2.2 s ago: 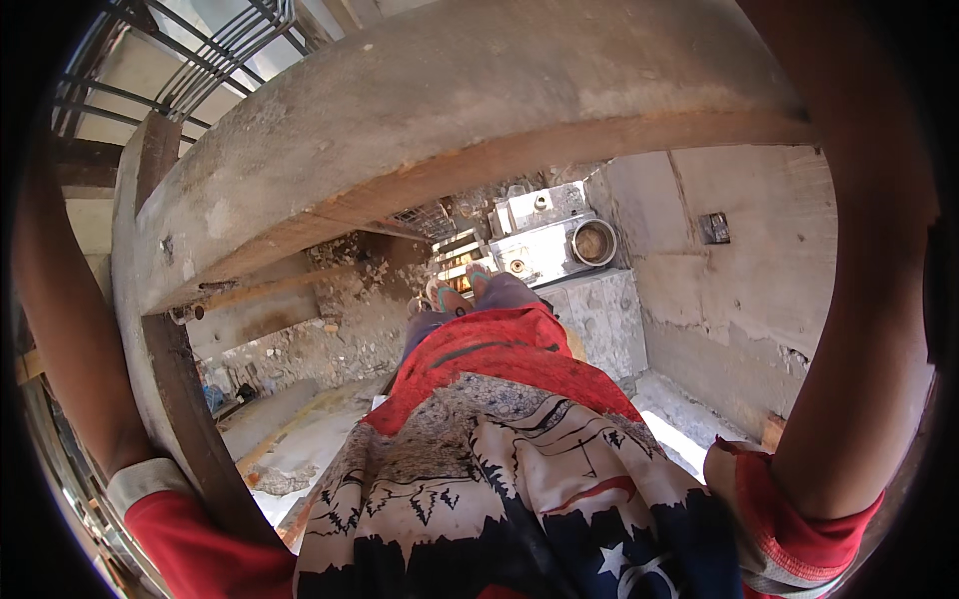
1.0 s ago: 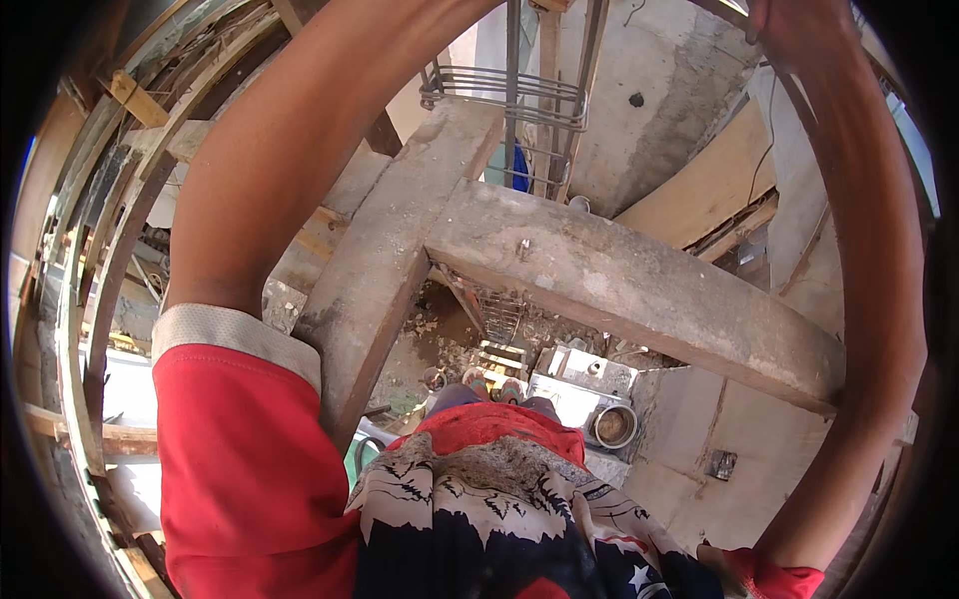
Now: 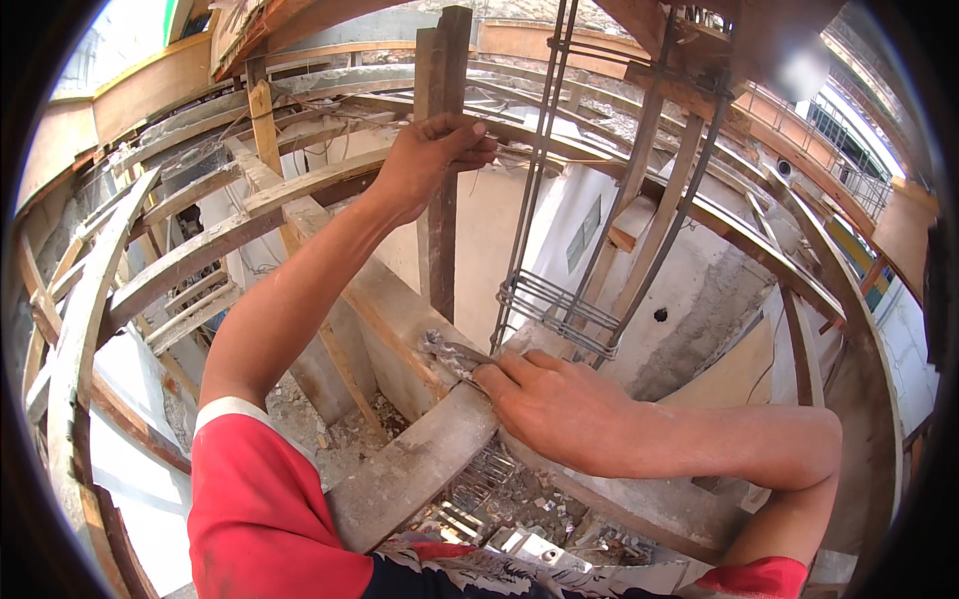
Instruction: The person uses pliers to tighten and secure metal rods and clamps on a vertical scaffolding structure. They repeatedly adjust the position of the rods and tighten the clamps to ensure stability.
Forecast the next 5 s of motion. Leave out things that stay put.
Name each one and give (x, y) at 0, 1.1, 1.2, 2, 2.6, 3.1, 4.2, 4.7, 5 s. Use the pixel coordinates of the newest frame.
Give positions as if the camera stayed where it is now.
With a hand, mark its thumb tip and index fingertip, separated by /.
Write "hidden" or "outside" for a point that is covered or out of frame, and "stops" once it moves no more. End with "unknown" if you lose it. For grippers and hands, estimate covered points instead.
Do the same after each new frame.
pliers with green and red handles: (479, 365) (514, 397) stops
left hand: (483, 127)/(482, 134) (582, 168)/(593, 175) (583, 182)/(591, 185) (496, 280)/(491, 286) (500, 285)/(496, 287) (511, 245)/(506, 278) (518, 214)/(517, 274) stops
right hand: (511, 412)/(504, 385) (597, 210)/(559, 209) (597, 214)/(559, 219) (638, 329)/(627, 335) (631, 336)/(618, 339) (633, 329)/(616, 332) (632, 328)/(616, 337) stops

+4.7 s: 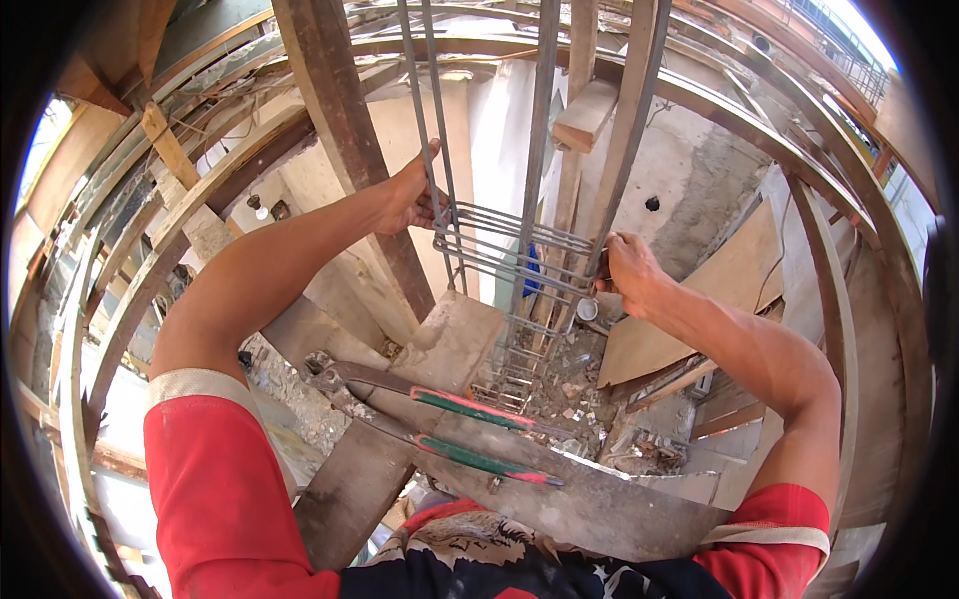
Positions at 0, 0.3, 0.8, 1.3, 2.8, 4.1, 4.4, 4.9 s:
pliers with green and red handles: (424, 418) (424, 418) (424, 418) (424, 418) (424, 418) (429, 422) (366, 549) (585, 395)
left hand: (435, 137)/(449, 201) (433, 134)/(449, 203) (431, 130)/(450, 201) (431, 141)/(455, 208) (425, 175)/(416, 198) (355, 55)/(415, 78) (462, 131)/(488, 163) (479, 271)/(493, 215)
right hand: (608, 238)/(593, 253) (613, 235)/(597, 249) (612, 236)/(597, 251) (612, 236)/(595, 249) (686, 163)/(687, 166) (467, 451)/(472, 389) (419, 581)/(403, 534) (566, 431)/(573, 422)

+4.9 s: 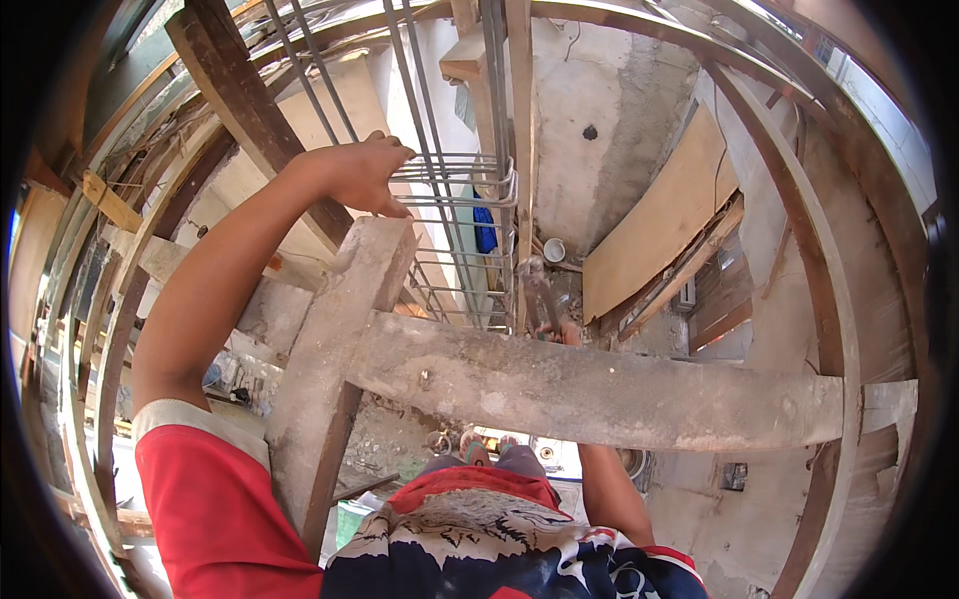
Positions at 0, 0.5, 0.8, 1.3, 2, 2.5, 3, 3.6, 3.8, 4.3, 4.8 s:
pliers with green and red handles: (541, 307) (541, 196) (529, 183) (461, 262) (451, 218) (450, 218) (458, 211) stops
left hand: (402, 212)/(406, 161) (433, 196)/(432, 154) (427, 180)/(424, 143) (415, 204)/(416, 159) (426, 203)/(411, 164) (421, 203)/(415, 162) (424, 203)/(412, 166) (422, 203)/(415, 160) (442, 161)/(431, 127) (436, 94)/(428, 107) (434, 91)/(428, 105)
right hand: (534, 348)/(540, 339) (547, 212)/(546, 219) (543, 219)/(537, 224) (451, 297)/(448, 267) (438, 231)/(435, 220) (438, 224)/(429, 220) (441, 223)/(428, 219) (445, 224)/(433, 219) (441, 214)/(427, 206) (440, 220)/(427, 214) (443, 219)/(434, 223)

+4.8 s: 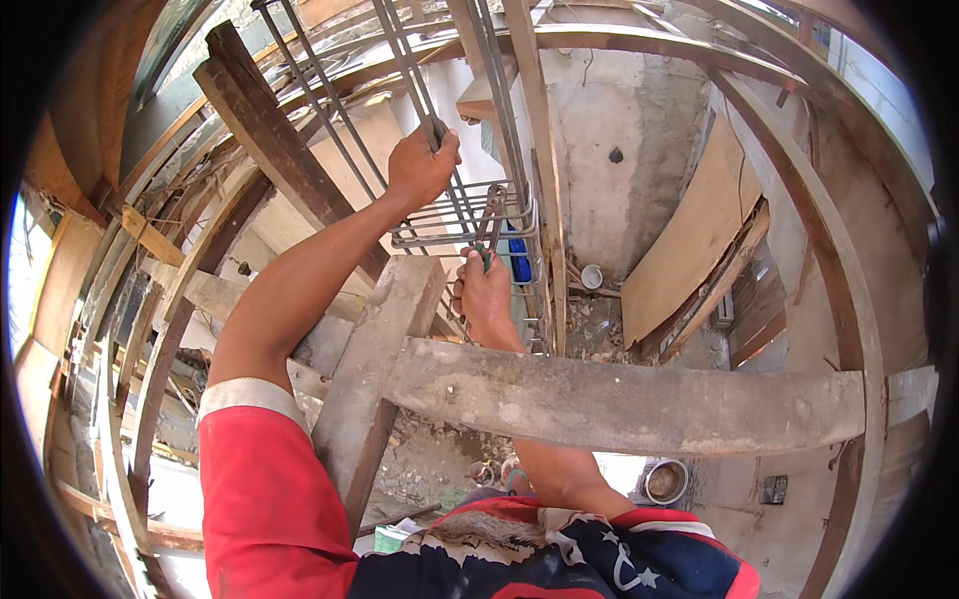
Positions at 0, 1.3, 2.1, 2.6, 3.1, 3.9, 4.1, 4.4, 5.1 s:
pliers with green and red handles: (485, 240) (479, 231) (480, 218) (493, 224) (484, 209) (475, 165) (470, 146) (451, 139) (441, 108)
rectangular steel rebar stirrup: (462, 201) (462, 201) (462, 201) (465, 185) (463, 188) (449, 144) (450, 136) (440, 118) (433, 93)
left hand: (453, 133)/(449, 146) (470, 144)/(442, 141) (465, 159)/(434, 142) (408, 228)/(430, 182) (409, 213)/(428, 183) (395, 173)/(411, 142) (389, 163)/(409, 136) (383, 141)/(406, 118) (372, 114)/(392, 87)
right hand: (471, 252)/(463, 257) (457, 240)/(456, 241) (462, 229)/(460, 234) (474, 234)/(472, 241) (474, 223)/(471, 227) (463, 183)/(457, 183) (461, 179)/(455, 176) (444, 155)/(447, 159) (420, 124)/(426, 129)

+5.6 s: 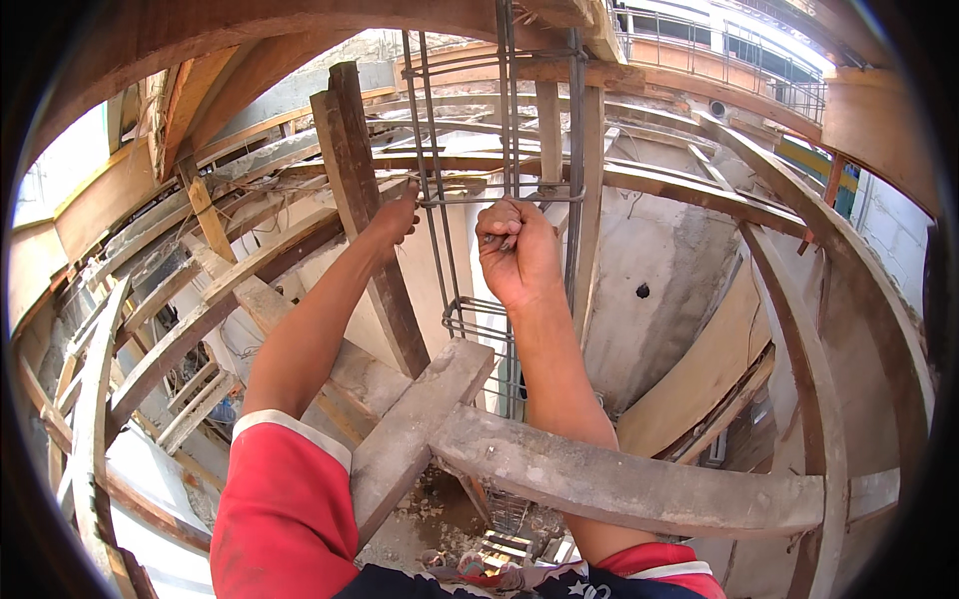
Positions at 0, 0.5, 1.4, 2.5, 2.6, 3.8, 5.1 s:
pliers with green and red handles: (517, 222) (510, 230) (509, 193) (607, 320) (607, 323) (583, 302) (604, 324)
rectangular steel rebar stirrup: (502, 192) (512, 183) (505, 157) stops
bunch of rectangular steel rebar stirrups: (479, 320) (479, 320) (479, 320) (511, 324) (512, 326) (512, 325) (524, 325)
left hand: (403, 181)/(411, 199) (426, 172)/(431, 181) (416, 155)/(423, 161) (445, 310)/(446, 314) (444, 310)/(446, 314) (444, 310)/(447, 312) (490, 331)/(480, 324)
right hand: (508, 211)/(513, 218) (503, 202)/(505, 199) (503, 174)/(510, 186) (576, 334)/(575, 332) (576, 334)/(575, 331) (568, 330)/(581, 327) (587, 335)/(583, 343)

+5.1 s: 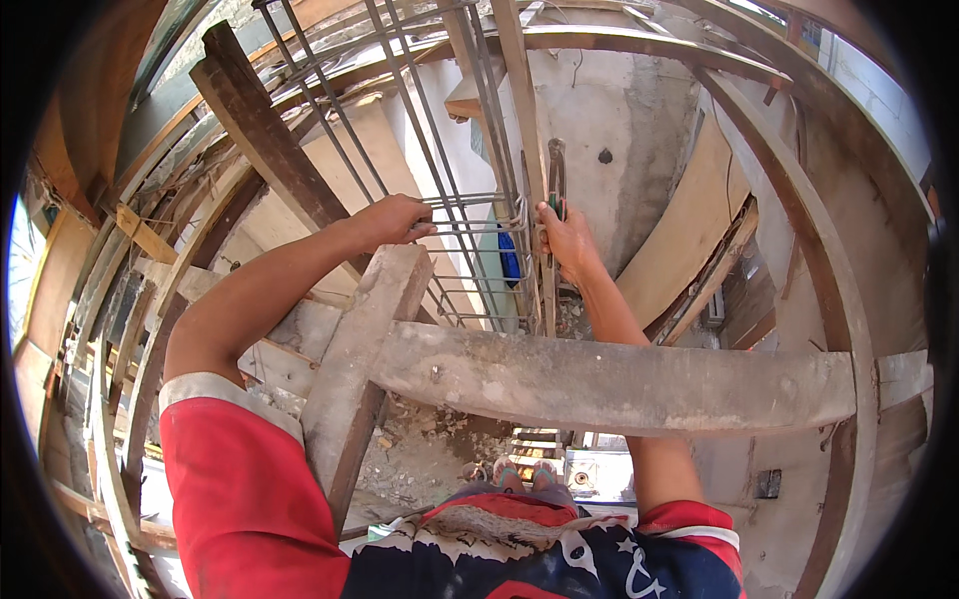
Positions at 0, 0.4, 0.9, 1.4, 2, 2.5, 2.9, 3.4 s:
pliers with green and red handles: (556, 192) (525, 282) (491, 276) (473, 268) (454, 248) (542, 280) (557, 242) (536, 213)
bunch of rectangular steel rebar stirrups: (468, 213) (464, 215) (464, 215) (465, 212) (461, 206) (497, 216) (492, 206) (489, 206)
left hand: (433, 229)/(421, 226) (429, 231)/(434, 198) (441, 228)/(444, 203) (443, 227)/(444, 205) (430, 209)/(444, 191) (470, 244)/(439, 239) (476, 223)/(492, 190) (484, 229)/(495, 196)
right hand: (540, 207)/(538, 216) (524, 299)/(513, 306) (485, 301)/(479, 296) (460, 285)/(461, 279) (450, 274)/(449, 263) (536, 301)/(536, 292) (570, 258)/(568, 250) (551, 229)/(552, 226)

